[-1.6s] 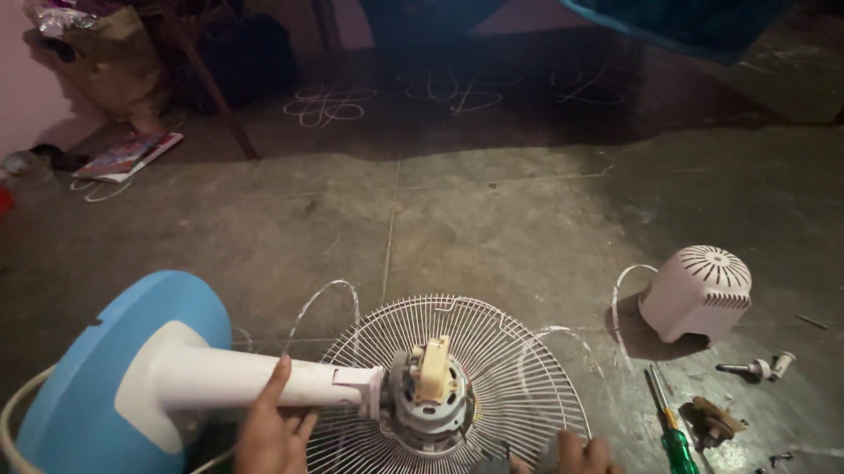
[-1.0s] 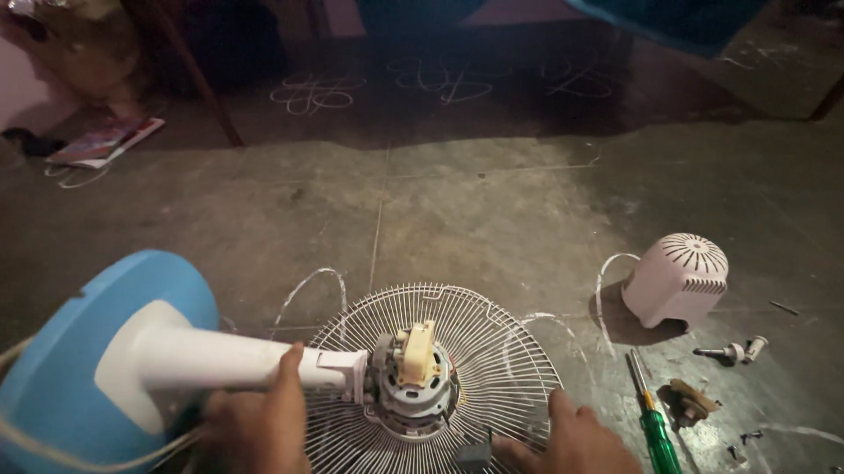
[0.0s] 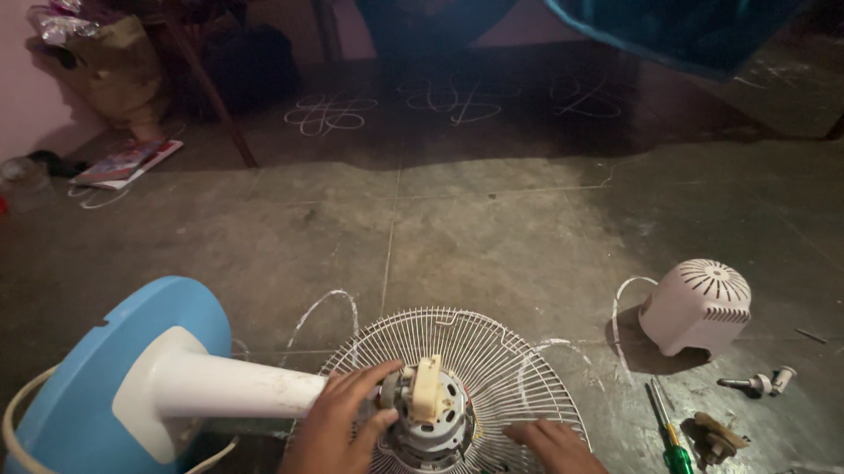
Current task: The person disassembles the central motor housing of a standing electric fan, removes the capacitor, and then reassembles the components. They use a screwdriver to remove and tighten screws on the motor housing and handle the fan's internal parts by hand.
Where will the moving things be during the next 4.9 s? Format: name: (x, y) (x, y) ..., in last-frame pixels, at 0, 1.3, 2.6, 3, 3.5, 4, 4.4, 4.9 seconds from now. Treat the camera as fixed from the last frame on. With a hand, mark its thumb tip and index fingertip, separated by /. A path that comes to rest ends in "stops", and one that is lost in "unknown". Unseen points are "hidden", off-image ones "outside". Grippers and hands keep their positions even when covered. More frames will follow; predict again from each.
left hand: (392, 418)/(396, 360) (429, 429)/(423, 342) (388, 428)/(404, 338) (397, 421)/(397, 330) (443, 436)/(386, 317) outside/(733, 422) (730, 473)/(737, 440) (745, 469)/(757, 442)
right hand: (509, 468)/(505, 425) (491, 470)/(496, 417) (486, 469)/(494, 417) (489, 471)/(495, 415) outside/(603, 435) outside/(833, 430) outside/(824, 461) outside/(818, 463)

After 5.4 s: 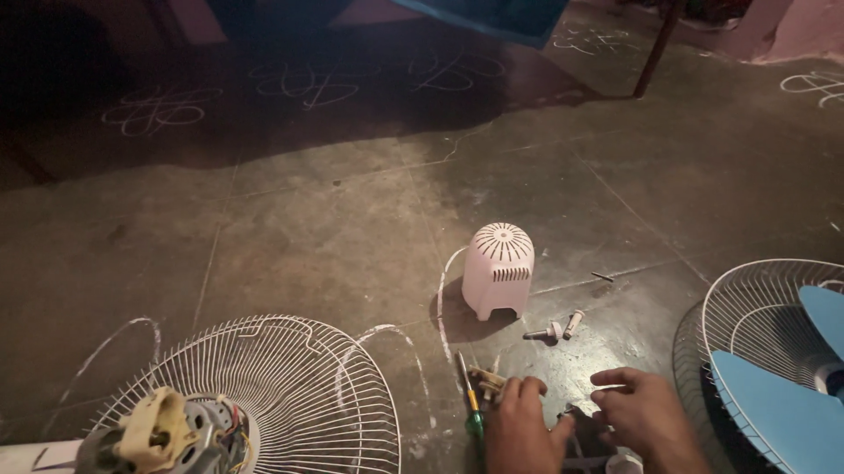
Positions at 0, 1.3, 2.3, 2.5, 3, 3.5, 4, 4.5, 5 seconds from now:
small dark screw: hidden (535, 388) (454, 371) (347, 392) (211, 404) (235, 399) (237, 404) hidden hidden
left hand: (569, 428)/(545, 395) (546, 413)/(530, 389) (455, 379)/(445, 375) (368, 404)/(357, 390) (160, 456)/(141, 401) (220, 426)/(211, 389) (226, 430)/(223, 396) (218, 426)/(223, 391) (204, 419)/(217, 387)
right hand: (595, 397)/(592, 386) (583, 398)/(586, 385) (452, 368)/(455, 354) (363, 405)/(357, 380) (229, 411)/(222, 398) (266, 412)/(245, 396) (275, 410)/(250, 401) (261, 421)/(228, 405) (228, 414)/(225, 406)

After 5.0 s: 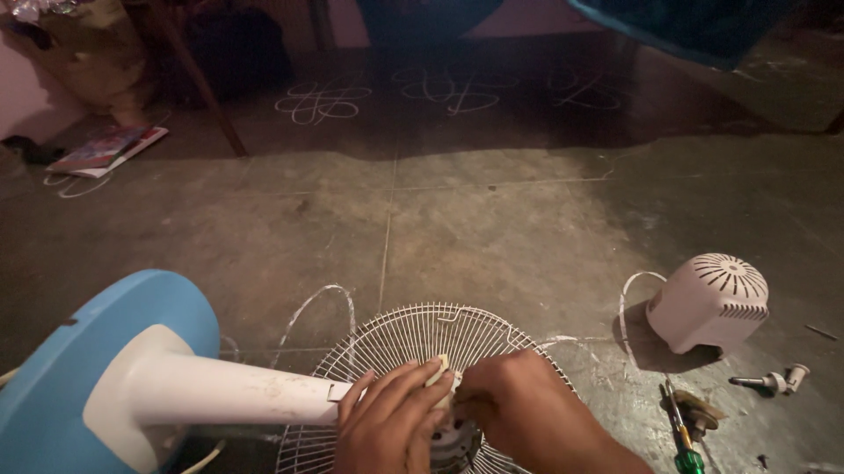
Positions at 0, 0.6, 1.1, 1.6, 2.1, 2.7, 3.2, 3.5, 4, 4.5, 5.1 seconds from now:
left hand: (434, 408)/(444, 379) (427, 413)/(440, 378) (429, 411)/(438, 379) (432, 412)/(439, 375) (434, 418)/(438, 373) (433, 420)/(437, 374) (435, 418)/(436, 371) (433, 419)/(438, 369) (418, 425)/(435, 369) (407, 404)/(403, 362) (410, 401)/(405, 369)
right hand: (470, 409)/(467, 400) (464, 423)/(463, 387) (467, 419)/(461, 410) (473, 427)/(458, 417) (471, 426)/(456, 407) (475, 422)/(457, 401) (470, 428)/(454, 392) (457, 421)/(471, 409) (475, 421)/(461, 411) (479, 414)/(459, 410) (474, 426)/(458, 398)

